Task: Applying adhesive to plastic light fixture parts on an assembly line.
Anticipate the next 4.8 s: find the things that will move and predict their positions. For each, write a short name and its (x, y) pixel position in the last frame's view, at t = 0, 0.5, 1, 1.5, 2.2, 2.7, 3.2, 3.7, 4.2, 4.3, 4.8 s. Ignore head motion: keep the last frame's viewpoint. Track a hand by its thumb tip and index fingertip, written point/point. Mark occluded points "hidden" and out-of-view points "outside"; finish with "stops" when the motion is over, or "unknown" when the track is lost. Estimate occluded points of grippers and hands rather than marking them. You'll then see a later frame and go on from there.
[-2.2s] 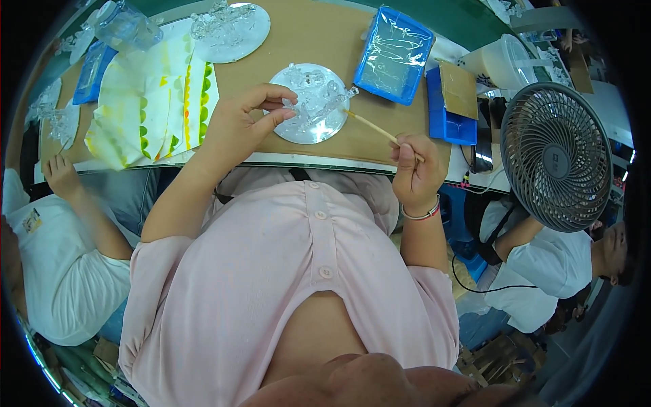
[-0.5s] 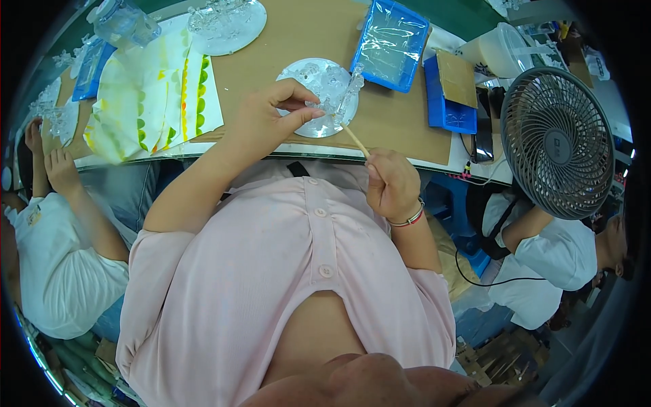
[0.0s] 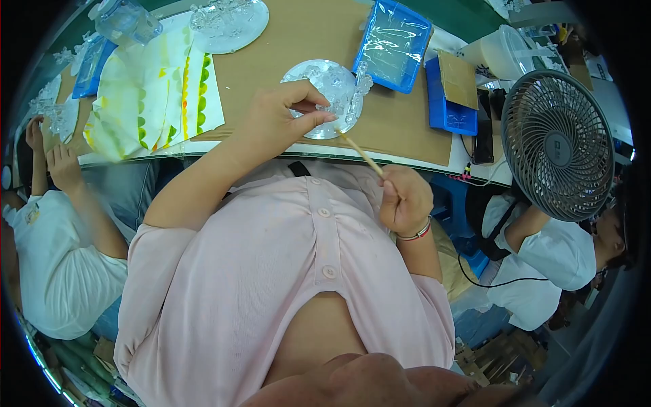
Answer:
wooden glue brush: (362, 154) (394, 140) (372, 158) (440, 167) (403, 107) (403, 103) (409, 104) (456, 120) (437, 125) (436, 115) (410, 65)
clear plastic ornament on round white base: (323, 99) (331, 96) (335, 94) (193, 30) outside outside stops
clear plastic ornament on round white base: (229, 23) (229, 23) (229, 23) (229, 23) (229, 23) (229, 23) (229, 28) (259, 65) (274, 81) stops
left hand: (329, 118)/(321, 106) (325, 120)/(320, 108) (326, 118)/(321, 105) (296, 35)/(284, 27) outside (248, 26)/(265, 9) (228, 12)/(248, 4) (271, 15)/(235, 15) (274, 43)/(259, 29) (264, 52)/(257, 27) (241, 70)/(235, 36)
right hand: (388, 175)/(387, 174) (413, 151)/(409, 148) (394, 167)/(390, 165) (484, 204)/(479, 200) (399, 159)/(401, 143) (398, 152)/(402, 141) (403, 144)/(405, 133) (435, 184)/(446, 168) (471, 191)/(466, 162) (475, 159)/(465, 141) (442, 58)/(436, 65)

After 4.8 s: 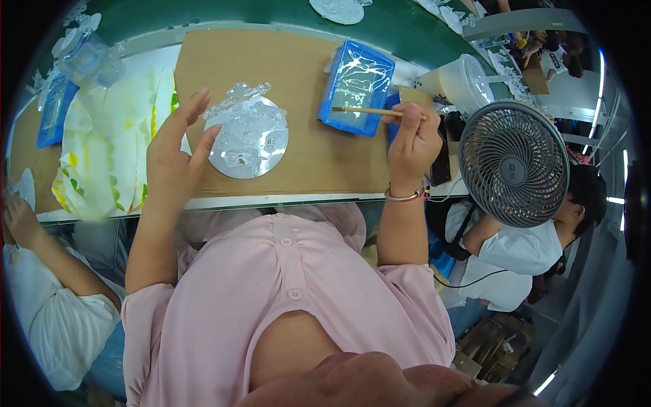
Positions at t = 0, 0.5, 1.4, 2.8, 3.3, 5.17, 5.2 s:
wooden glue brush: (376, 112) (376, 111) (293, 142) (300, 150) (294, 138) (324, 155) (324, 158)
clear plastic ornament on round white base: (246, 135) (249, 133) (255, 134) (253, 134) (253, 132) (259, 133) (260, 134)
left hand: (214, 127)/(207, 91) (214, 117)/(213, 103) (227, 117)/(229, 101) (230, 118)/(233, 108) (230, 116)/(230, 107) (236, 113)/(234, 100) (235, 113)/(234, 100)
right hand: (408, 107)/(400, 109) (426, 95)/(405, 102) (320, 159)/(323, 154) (322, 152)/(325, 151) (320, 149)/(322, 146) (342, 159)/(346, 157) (342, 162)/(346, 159)

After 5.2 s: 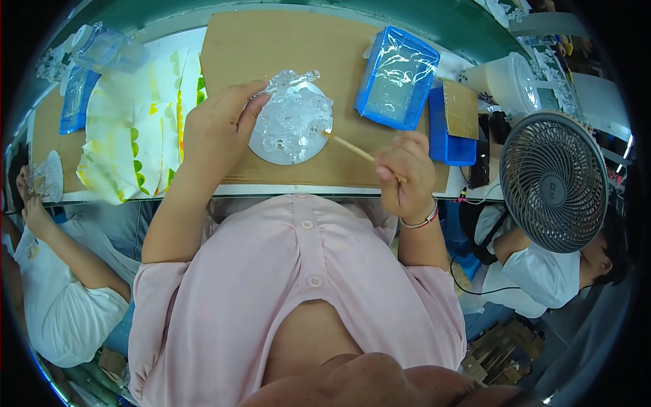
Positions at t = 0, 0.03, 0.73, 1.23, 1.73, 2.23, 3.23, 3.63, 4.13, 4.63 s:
wooden glue brush: (358, 152) (359, 155) (362, 163) (429, 131) (421, 121) (379, 150) (336, 149) (329, 141) (280, 143) (305, 107)
left hand: (265, 101)/(264, 87) (265, 100)/(263, 87) (264, 97)/(263, 85) (258, 102)/(254, 80) (250, 103)/(249, 91) (255, 102)/(256, 87) (261, 104)/(260, 93) stops
right hand: (377, 158)/(382, 155) (377, 161)/(382, 158) (376, 175)/(381, 172) (456, 139)/(454, 138) (466, 122)/(456, 121) (416, 155)/(414, 153) (366, 160)/(366, 157) (354, 150)/(357, 146) (300, 170)/(293, 171) (320, 107)/(322, 105)

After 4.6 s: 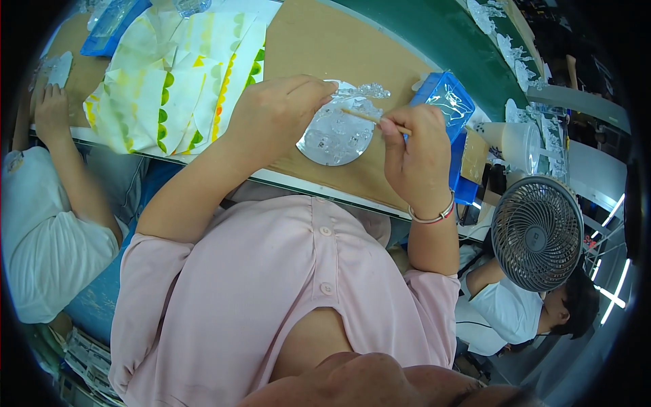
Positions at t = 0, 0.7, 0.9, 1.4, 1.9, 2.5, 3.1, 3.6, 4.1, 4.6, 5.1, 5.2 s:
wooden glue brush: (369, 119) (383, 147) (377, 135) (347, 121) (374, 149) (408, 167) (390, 155) (393, 177) (397, 183) (376, 189) (387, 202) (388, 196)
clear plastic ornament on round white base: (337, 123) (335, 124) (336, 125) (338, 124) (336, 123) (337, 120) (337, 120) (339, 124) (334, 127) (331, 124) (332, 139) (332, 138)
clear plastic ornament on round white base: hidden hidden hidden hidden outside outside (306, 13) (298, 34) stops
left hand: (324, 100)/(330, 89) (318, 99)/(324, 87) (318, 98)/(324, 87) (325, 102)/(326, 91) (324, 100)/(321, 85) outside outside (336, 104)/(352, 94) (325, 108)/(343, 97) (301, 105)/(371, 85) (302, 143)/(359, 110) (304, 153)/(355, 116)
right hand: (381, 123)/(387, 123) (397, 162)/(402, 160) (399, 150)/(401, 150) (351, 129)/(361, 130) (392, 152)/(393, 152) (445, 192)/(439, 179) (402, 164)/(403, 164) (406, 183)/(406, 182) (407, 191)/(408, 189) (380, 211)/(387, 212) (389, 212)/(395, 214) (392, 212)/(398, 213)

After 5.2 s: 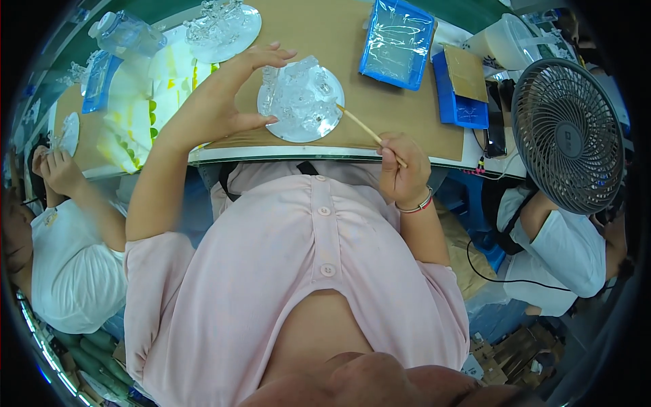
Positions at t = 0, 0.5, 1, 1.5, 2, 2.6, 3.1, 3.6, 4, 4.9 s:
wooden glue brush: (369, 133) (376, 139) (372, 124) (364, 145) (359, 141) (358, 137) (438, 97) (429, 90) (391, 109) (374, 125)
clear plastic ornament on round white base: (300, 101) (301, 97) (300, 95) (300, 93) (300, 92) stops
left hand: (267, 118)/(287, 66) (280, 121)/(279, 65) (285, 120)/(278, 61) unknown
right hand: (382, 149)/(385, 147) (393, 144)/(392, 141) (387, 141)/(390, 137) (380, 158)/(382, 154) (374, 164)/(376, 160) (377, 157)/(379, 152) (466, 112)/(462, 110) (458, 94)/(455, 95) (419, 116)/(416, 113) (395, 129)/(395, 125)

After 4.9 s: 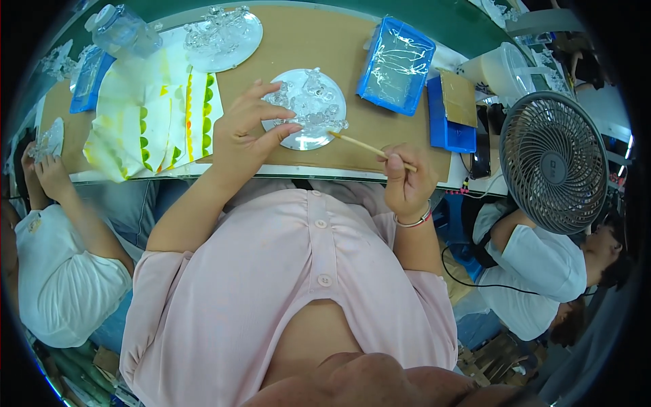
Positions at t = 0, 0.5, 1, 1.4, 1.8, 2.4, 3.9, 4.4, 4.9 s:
wooden glue brush: (371, 150) (375, 153) (369, 158) (424, 111) (421, 98) (418, 104) (380, 152) (345, 156) (332, 170)
left hand: (294, 127)/(291, 116) (274, 107)/(271, 72) (275, 122)/(281, 94) (297, 118)/(295, 92) (299, 118)/(297, 97) (300, 121)/(298, 101) (306, 125)/(305, 114) (307, 125)/(305, 114) (311, 127)/(311, 116)
right hand: (391, 155)/(391, 151) (394, 163)/(395, 159) (400, 171)/(398, 167) (454, 114)/(450, 114) (461, 94)/(452, 95) (466, 102)/(457, 103) (401, 156)/(403, 152) (370, 176)/(370, 170) (359, 192)/(361, 189)

